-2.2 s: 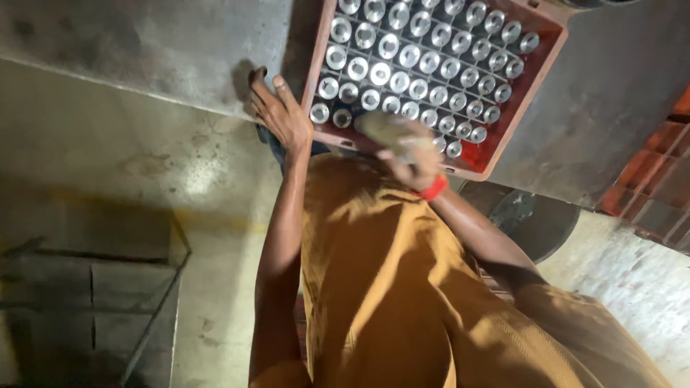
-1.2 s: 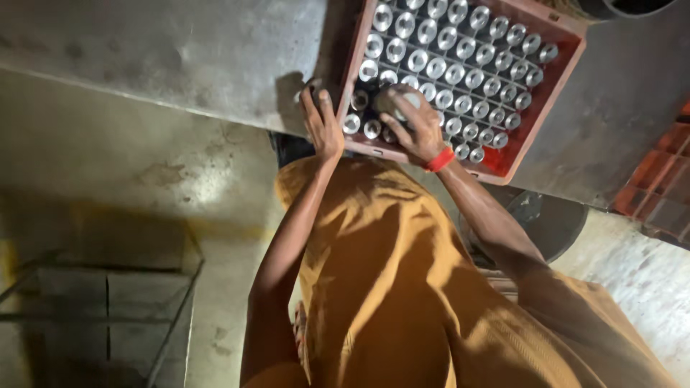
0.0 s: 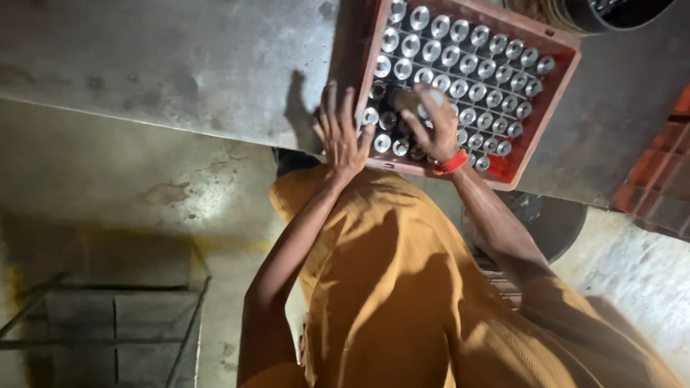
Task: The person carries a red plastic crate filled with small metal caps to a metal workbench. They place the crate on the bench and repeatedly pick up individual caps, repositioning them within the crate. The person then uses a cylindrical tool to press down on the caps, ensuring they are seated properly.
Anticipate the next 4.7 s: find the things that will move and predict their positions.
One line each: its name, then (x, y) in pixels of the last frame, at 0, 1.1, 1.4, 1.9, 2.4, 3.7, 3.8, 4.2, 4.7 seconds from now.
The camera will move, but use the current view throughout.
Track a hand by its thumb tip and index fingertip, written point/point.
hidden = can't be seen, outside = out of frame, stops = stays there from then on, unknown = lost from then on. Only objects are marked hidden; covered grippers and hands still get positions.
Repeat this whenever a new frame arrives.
pale cylindrical pressing tool: (416, 101) (443, 39) (459, 7) (441, 14) (427, 23) (478, 127) (484, 127) outside outside
left hand: (368, 117)/(344, 85) (358, 108)/(337, 82) (361, 112)/(341, 86) (359, 113)/(339, 88) (349, 115)/(329, 92) (319, 107)/(296, 92) (323, 108)/(300, 92) (329, 101)/(303, 84) (342, 102)/(315, 85)
right hand: (412, 111)/(428, 87) (444, 41)/(486, 7) (447, 14)/outside (446, 3)/outside (427, 19)/outside (474, 140)/(490, 118) (479, 135)/(499, 107) outside (543, 23)/(546, 3)

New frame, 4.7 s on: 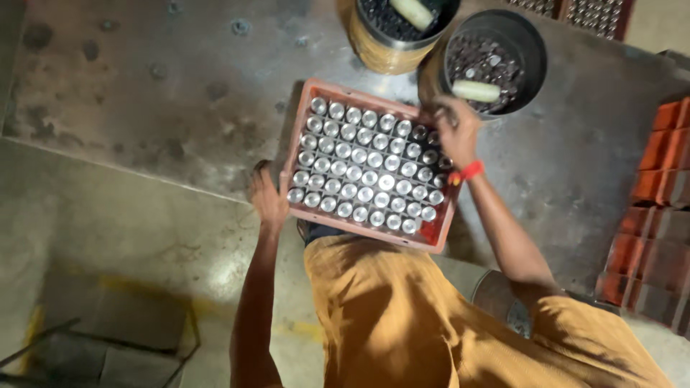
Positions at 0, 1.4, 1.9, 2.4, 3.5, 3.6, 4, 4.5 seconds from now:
silver capped metal cylinder: (319, 106) (322, 108) (311, 136) (320, 100) stops
silver capped metal cylinder: (336, 110) (335, 112) (366, 141) (337, 109) stops
silver capped metal cylinder: (370, 119) (370, 119) (370, 119) (370, 119) (386, 137) (375, 131) hidden hidden
left hand: (286, 168)/(269, 156) (335, 109)/(323, 86) (304, 120)/(314, 117) (326, 131)/(328, 117) (350, 125)/(347, 111) (351, 133)/(350, 116) (383, 133)/(377, 117) (395, 122)/(388, 108)
right hand: (438, 113)/(435, 100) (329, 111)/(335, 103) (381, 126)/(367, 119) (352, 140)/(362, 127) (381, 132)/(387, 129) (370, 144)/(384, 131) (401, 133)/(427, 124) (398, 132)/(411, 111)

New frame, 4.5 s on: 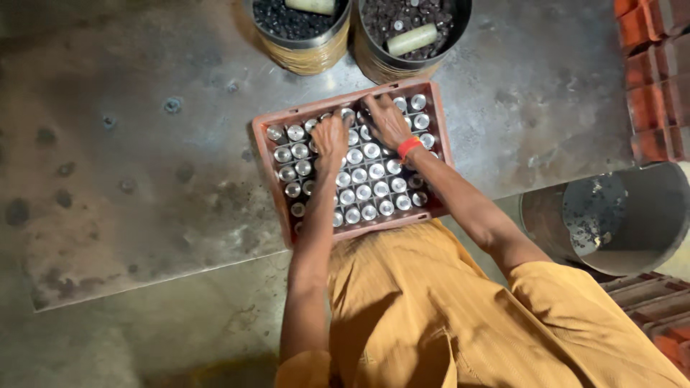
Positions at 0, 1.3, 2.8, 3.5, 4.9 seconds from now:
red plastic crate: (354, 160) (354, 160) (354, 160) (354, 160) (402, 164)
left hand: (355, 110)/(342, 101) (373, 106)/(357, 101) (405, 108)/(393, 99) (354, 150)/(347, 138) (325, 192)/(314, 202)
right hand: (363, 119)/(363, 93) (374, 106)/(387, 90) (423, 108)/(429, 94) (427, 140)/(439, 119) (480, 140)/(492, 142)

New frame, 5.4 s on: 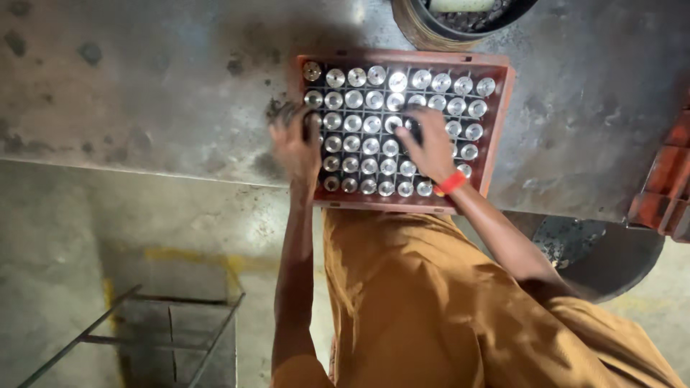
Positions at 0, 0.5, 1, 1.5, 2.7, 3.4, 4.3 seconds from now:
left hand: (313, 117)/(305, 110) (333, 106)/(317, 81) (338, 97)/(318, 74) (333, 93)/(317, 84) (327, 130)/(319, 117) (335, 116)/(323, 107) (329, 152)/(322, 135)
right hand: (399, 129)/(409, 114) (340, 107)/(345, 93) (337, 104)/(348, 90) (343, 102)/(350, 88) (339, 119)/(351, 106) (342, 123)/(350, 112) (350, 153)/(351, 140)

